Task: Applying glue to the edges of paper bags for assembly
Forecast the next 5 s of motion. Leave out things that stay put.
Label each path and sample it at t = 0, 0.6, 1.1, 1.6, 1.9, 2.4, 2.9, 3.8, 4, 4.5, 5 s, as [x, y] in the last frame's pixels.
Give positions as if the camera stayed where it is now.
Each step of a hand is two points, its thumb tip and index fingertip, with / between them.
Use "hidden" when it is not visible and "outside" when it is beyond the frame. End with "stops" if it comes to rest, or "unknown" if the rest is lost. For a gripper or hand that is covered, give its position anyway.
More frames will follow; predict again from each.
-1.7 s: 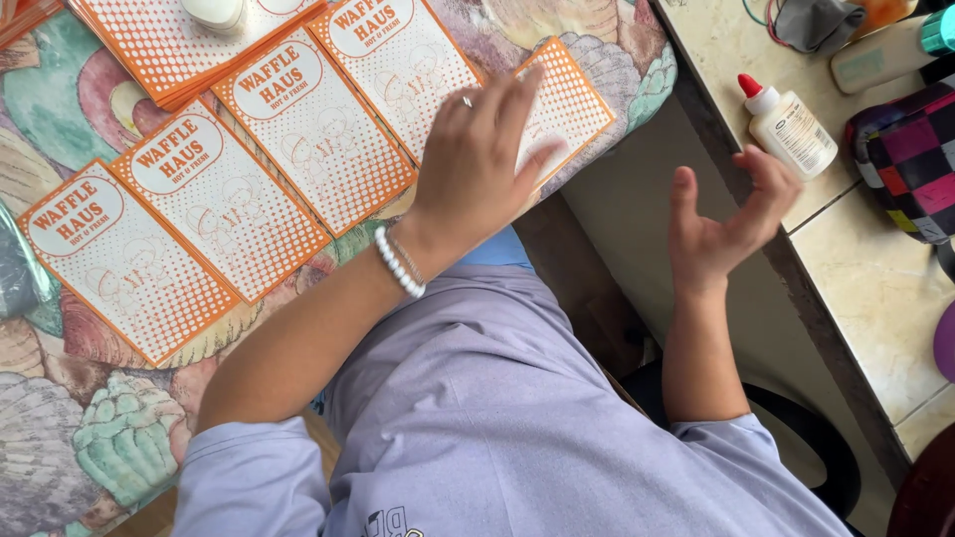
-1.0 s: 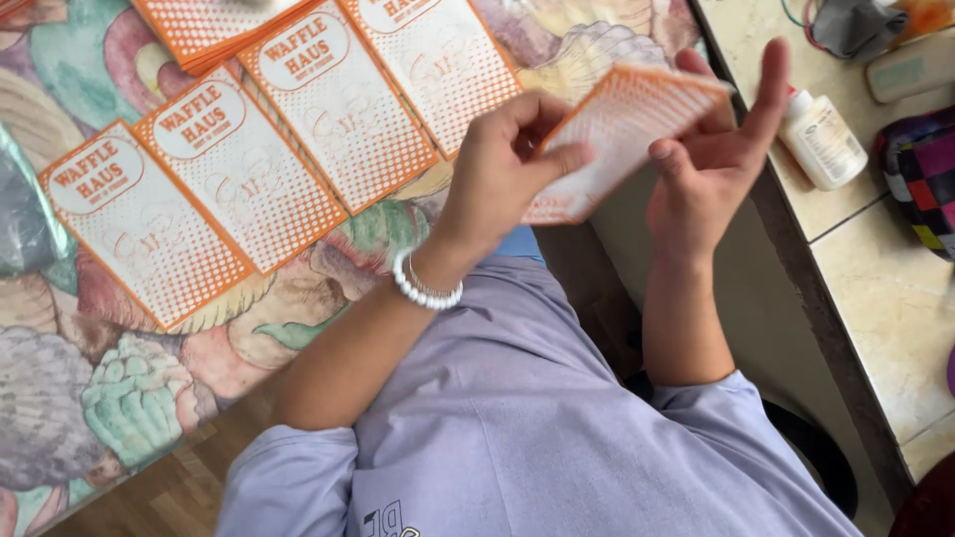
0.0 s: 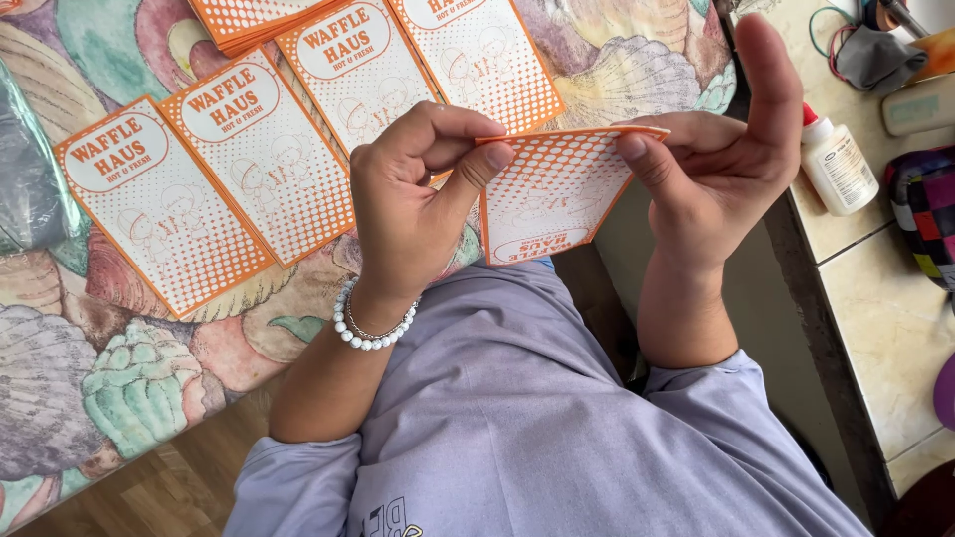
orange and white Waffle Haus paper bag: [555, 191] [525, 181] [542, 178] [570, 152] [573, 150] [590, 160] [583, 169] [598, 167] [628, 148] [604, 61] [601, 63]
left hand: [507, 143]/[496, 136] [494, 150]/[490, 159] [473, 157]/[437, 77] [460, 111]/[444, 109] [464, 121]/[450, 116] [491, 143]/[491, 140] [558, 237]/[562, 174] [555, 227]/[562, 175] [562, 232]/[574, 173] [495, 217]/[496, 158] [549, 222]/[555, 185]
right hand: [627, 132]/[760, 42] [559, 129]/[568, 128] [578, 185]/[637, 56] [650, 127]/[748, 47] [695, 100]/[780, 42] [671, 82]/[689, 67] [562, 180]/[563, 130] [674, 177]/[744, 148] [645, 183]/[739, 148] [670, 34]/outside [800, 170]/[840, 139]

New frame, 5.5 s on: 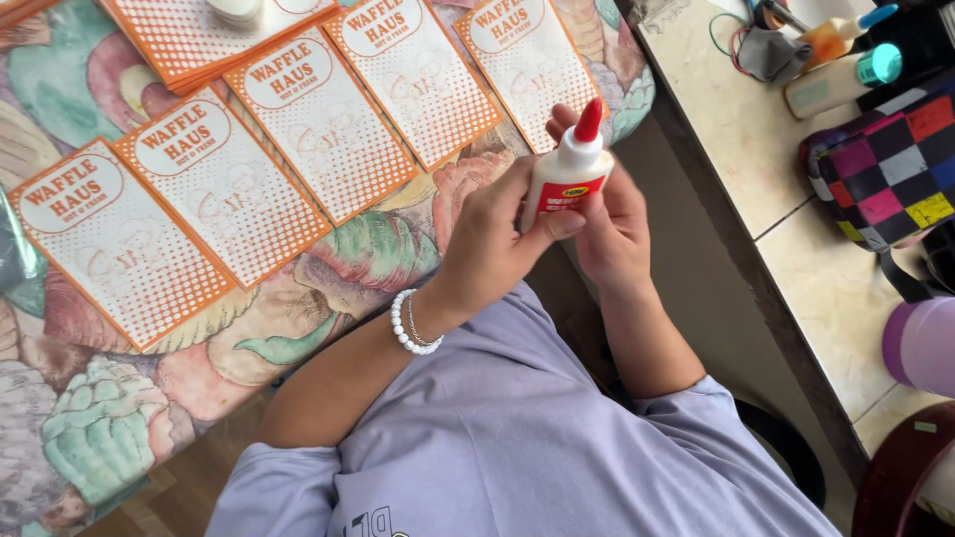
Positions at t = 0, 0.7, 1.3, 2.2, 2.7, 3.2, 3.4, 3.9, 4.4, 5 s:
small white glue bottle with red label: [564, 191] [412, 200] [449, 205] [513, 185] [445, 240] [447, 301] [447, 266] [483, 315] [475, 229] [436, 311]
red and white nozzle cap: [586, 131] [438, 187] [483, 183] [572, 182] [480, 221] [497, 273] [530, 241] [538, 291] [541, 214] [469, 256]
left hand: [580, 218]/[559, 157] [432, 204]/[422, 174] [480, 217]/[468, 174] [423, 251]/[389, 156] [480, 238]/[457, 220] [483, 308]/[465, 284] [491, 274]/[459, 226] [516, 320]/[519, 269] [513, 254]/[463, 198] [479, 315]/[498, 283]
right hand: [604, 192]/[582, 130] [410, 208]/[444, 116] [447, 222]/[483, 122] [527, 204]/[540, 162] [421, 267]/[431, 216] [441, 350]/[435, 326] [470, 277]/[481, 281] [486, 356]/[503, 340] [488, 214]/[502, 252] [431, 331]/[450, 313]

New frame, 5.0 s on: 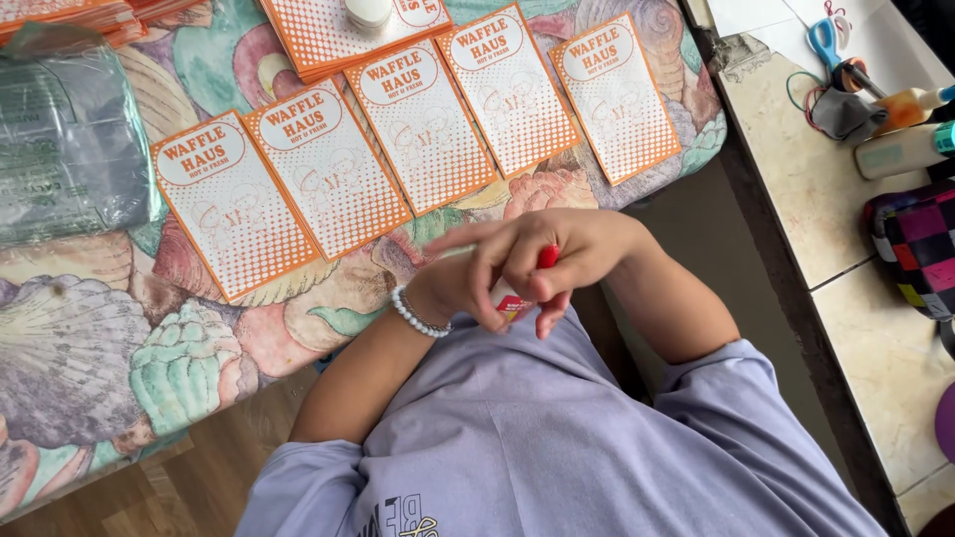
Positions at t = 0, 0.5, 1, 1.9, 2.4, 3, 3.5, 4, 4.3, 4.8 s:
small white glue bottle with red label: [512, 301] [529, 255] [582, 248] [578, 241] [583, 228] [588, 222] [591, 224] [580, 213] [558, 188] [559, 190]
red and white nozzle cap: [548, 257] [556, 219] [610, 203] [611, 207] [629, 191] [642, 189] [657, 192] [711, 193] [741, 183] [820, 187]
left hand: [538, 318]/[565, 288] [523, 292]/[547, 259] [562, 294]/[597, 261] [582, 281]/[598, 229] [607, 253]/[618, 216] [611, 240]/[620, 199] [612, 241]/[625, 191] [605, 232]/[611, 186] [571, 203]/[570, 171] [568, 206]/[564, 168]
right hand: [532, 306]/[535, 300] [544, 265]/[540, 183] [605, 241]/[596, 149] [600, 247]/[614, 148] [629, 226]/[616, 158] [641, 221]/[630, 158] [648, 227]/[649, 168] [733, 210]/[719, 166] [743, 196]/[771, 157] [807, 189]/[856, 159]

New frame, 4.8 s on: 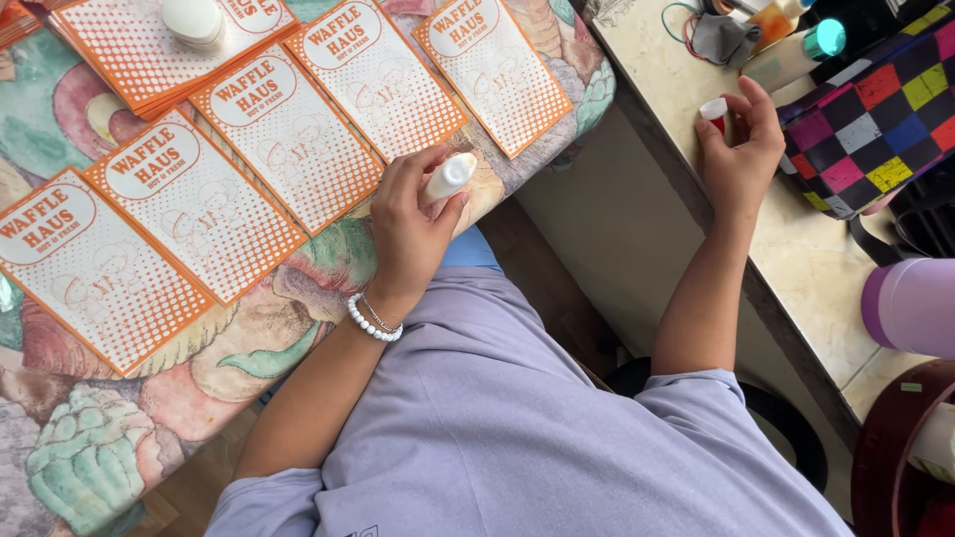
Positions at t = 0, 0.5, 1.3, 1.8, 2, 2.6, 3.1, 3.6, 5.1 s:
larger translucent bottle of white glue: [776, 63] [776, 63] [776, 63] [776, 63] [776, 63] [763, 75] [542, 187] [431, 298] [435, 336]
shiny teal bottle cap: [824, 39] [824, 39] [824, 39] [824, 39] [824, 39] [819, 50] [672, 165] [444, 312] [436, 364]
left hand: [465, 191]/[446, 153] [467, 192]/[442, 154] [476, 200]/[437, 156] [458, 191]/[442, 167] [458, 190]/[440, 167] [463, 193]/[439, 161] [488, 292]/[424, 209] [469, 302]/[463, 264] [471, 376]/[463, 327]
right hand: [704, 120]/[740, 81] [737, 90]/[789, 63] [774, 29]/[858, 20] [779, 33]/[858, 21] [781, 34]/[844, 35] [793, 30]/[826, 56] [686, 123]/[751, 128] [437, 310]/[465, 291] [433, 404]/[419, 330]

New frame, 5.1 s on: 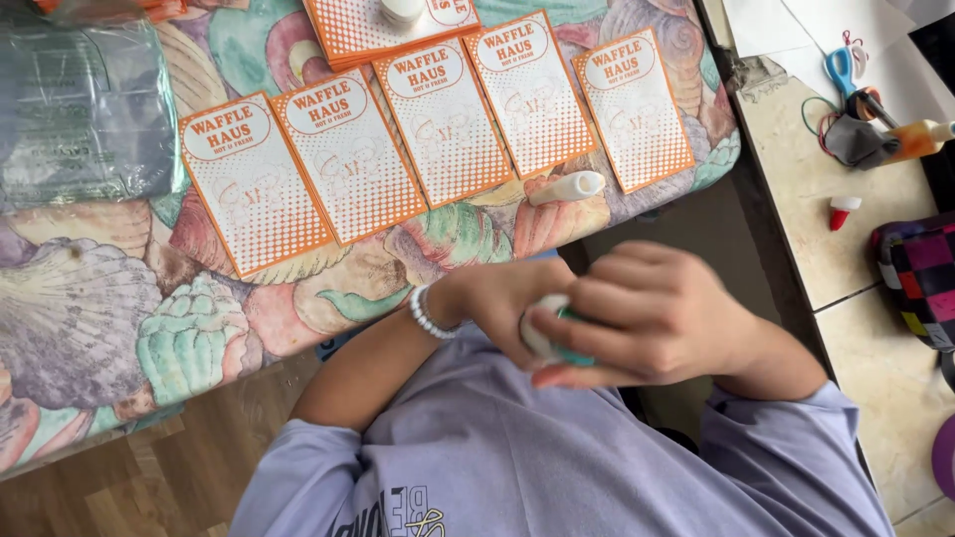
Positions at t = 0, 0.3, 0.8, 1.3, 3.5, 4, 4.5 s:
larger translucent bottle of white glue: [543, 324] [537, 296] [545, 244] [559, 293] hidden hidden [283, 69]
shiny teal bottle cap: [573, 340] [579, 304] [595, 247] [597, 288] hidden hidden outside
left hand: [557, 372]/[562, 325] [561, 337]/[579, 302] [544, 238]/[558, 201] [582, 329]/[598, 290] unknown
right hand: [541, 380]/[546, 311] [547, 332]/[561, 275] [561, 231]/[600, 219] [588, 323]/[588, 250] unknown

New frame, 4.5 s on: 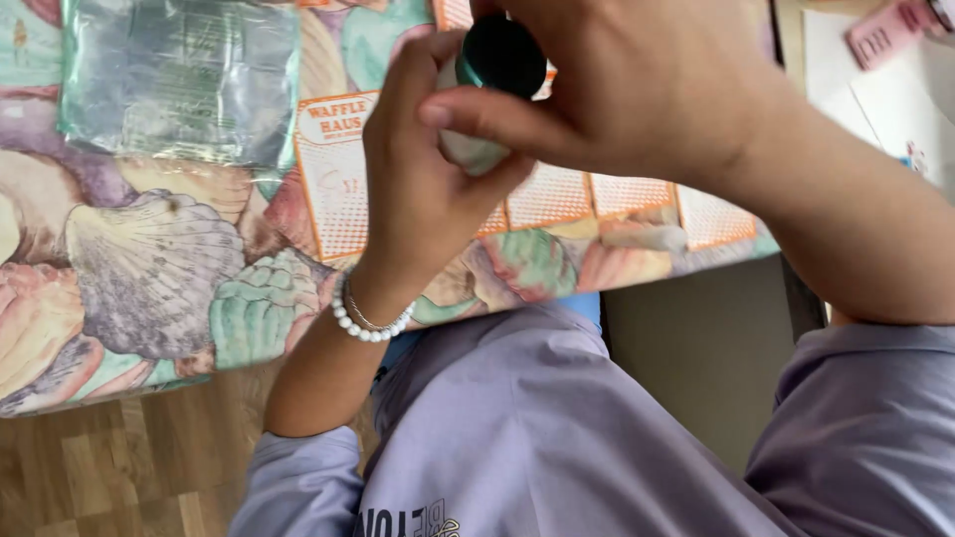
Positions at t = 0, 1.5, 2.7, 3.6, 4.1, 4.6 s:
small white glue bottle with red label: [643, 236] [643, 236] hidden [564, 223] [575, 230] [575, 232]
larger translucent bottle of white glue: [472, 127] [633, 304] [746, 252] [716, 191] [706, 209] [692, 209]
shiny teal bottle cap: [501, 58] [798, 265] hidden [664, 258] stops
left hand: [530, 134]/[474, 48] [628, 347]/[662, 317] [790, 326]/[791, 221] [584, 246]/[583, 212] [592, 252]/[596, 217] [591, 254]/[593, 216]
right hand: [444, 117]/[521, 54] [790, 319]/[820, 265] [712, 288]/[780, 242] [737, 229]/[726, 159] [703, 245]/[717, 170] [680, 245]/[699, 171]

